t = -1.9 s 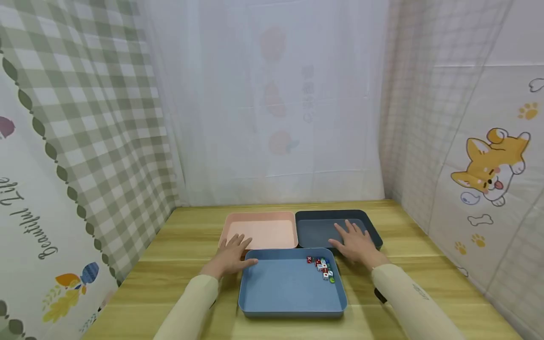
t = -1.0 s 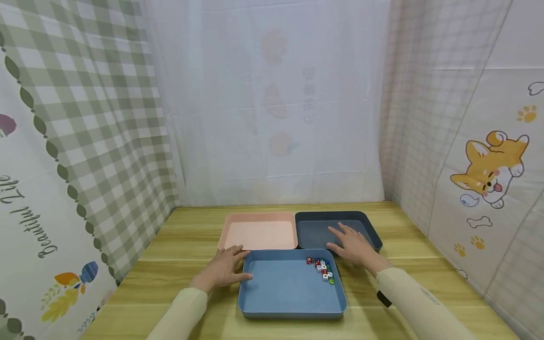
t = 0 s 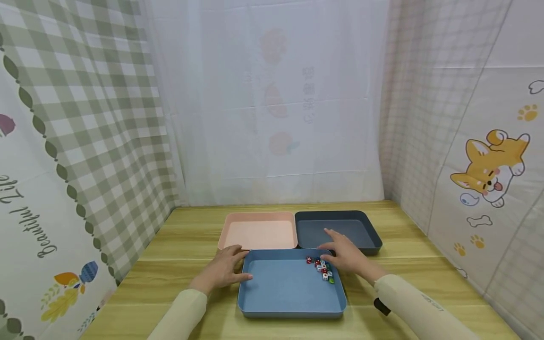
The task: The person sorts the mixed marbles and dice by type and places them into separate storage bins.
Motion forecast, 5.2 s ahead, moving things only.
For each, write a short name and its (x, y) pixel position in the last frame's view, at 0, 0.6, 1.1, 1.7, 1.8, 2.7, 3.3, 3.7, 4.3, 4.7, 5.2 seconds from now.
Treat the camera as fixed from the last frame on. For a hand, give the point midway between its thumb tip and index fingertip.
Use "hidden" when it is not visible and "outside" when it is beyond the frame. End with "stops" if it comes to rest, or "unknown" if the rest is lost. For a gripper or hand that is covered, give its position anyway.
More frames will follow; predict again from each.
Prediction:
small white die: (318, 266) (318, 266) (316, 268) (314, 267) (313, 266) (319, 250) (327, 237) (331, 233) (323, 235) (319, 237) (319, 237)
right hand: (326, 256) (327, 266) (325, 272) (321, 273) (321, 272) (326, 254) (335, 241) (337, 237) (330, 240) (329, 235) (334, 232)

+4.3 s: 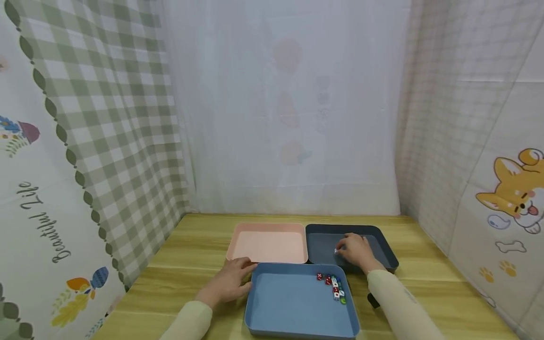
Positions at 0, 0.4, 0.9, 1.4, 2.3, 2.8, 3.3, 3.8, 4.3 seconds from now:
right hand: (343, 255) (342, 250) (348, 247) (346, 248) (337, 258) (336, 271) (335, 282) (333, 285) (333, 286)

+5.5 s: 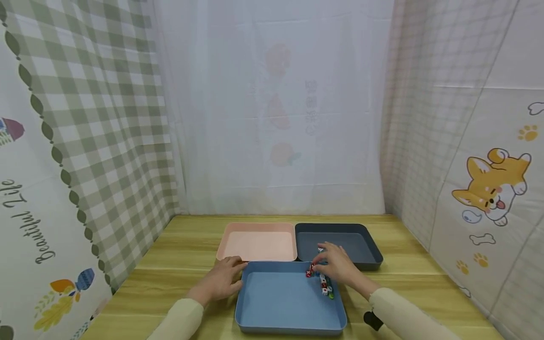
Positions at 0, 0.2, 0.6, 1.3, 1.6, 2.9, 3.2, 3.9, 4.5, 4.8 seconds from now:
red die: (312, 267) (313, 265) (315, 259) (322, 249) stops
right hand: (319, 271) (319, 269) (322, 264) (330, 253) (333, 249) (334, 250) (337, 247) (333, 249) (331, 253) (331, 255)

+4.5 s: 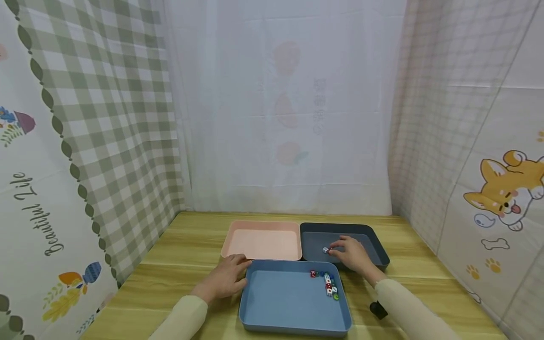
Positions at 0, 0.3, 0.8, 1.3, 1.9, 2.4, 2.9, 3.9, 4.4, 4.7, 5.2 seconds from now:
white die: (329, 291) (329, 291) (329, 291) (329, 291) (329, 291) (329, 291) (329, 291) (327, 285) (326, 276) (327, 270) (330, 261)
right hand: (336, 254) (336, 256) (335, 267) (336, 287) (337, 295) (337, 298) (337, 300) (333, 293) (333, 283) (334, 277) (337, 267)

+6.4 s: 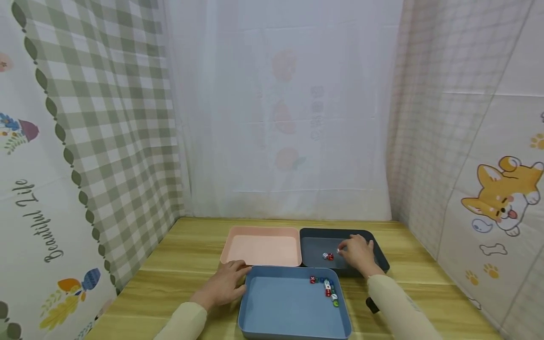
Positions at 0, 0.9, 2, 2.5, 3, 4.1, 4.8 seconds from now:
left hand: (253, 278) (253, 278) (258, 273) (276, 264) (301, 265) (322, 275) (324, 285)
right hand: (346, 254) (345, 251) (340, 267) (342, 279) stops

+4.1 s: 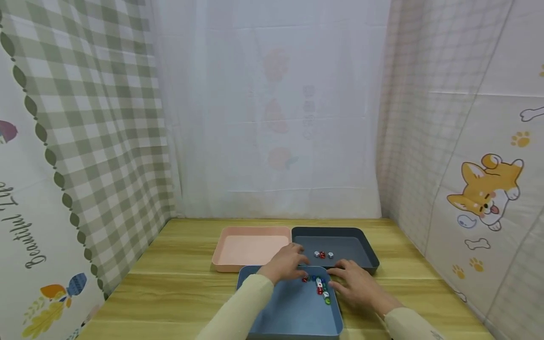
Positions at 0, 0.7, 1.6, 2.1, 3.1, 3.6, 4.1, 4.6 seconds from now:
small translucent die: (312, 278) hidden (309, 269) (301, 251) (254, 227) (253, 232) (256, 238) (256, 238)
left hand: (314, 274) (316, 283) (315, 277) (307, 257) (259, 230) (256, 236) (259, 233) (277, 230)

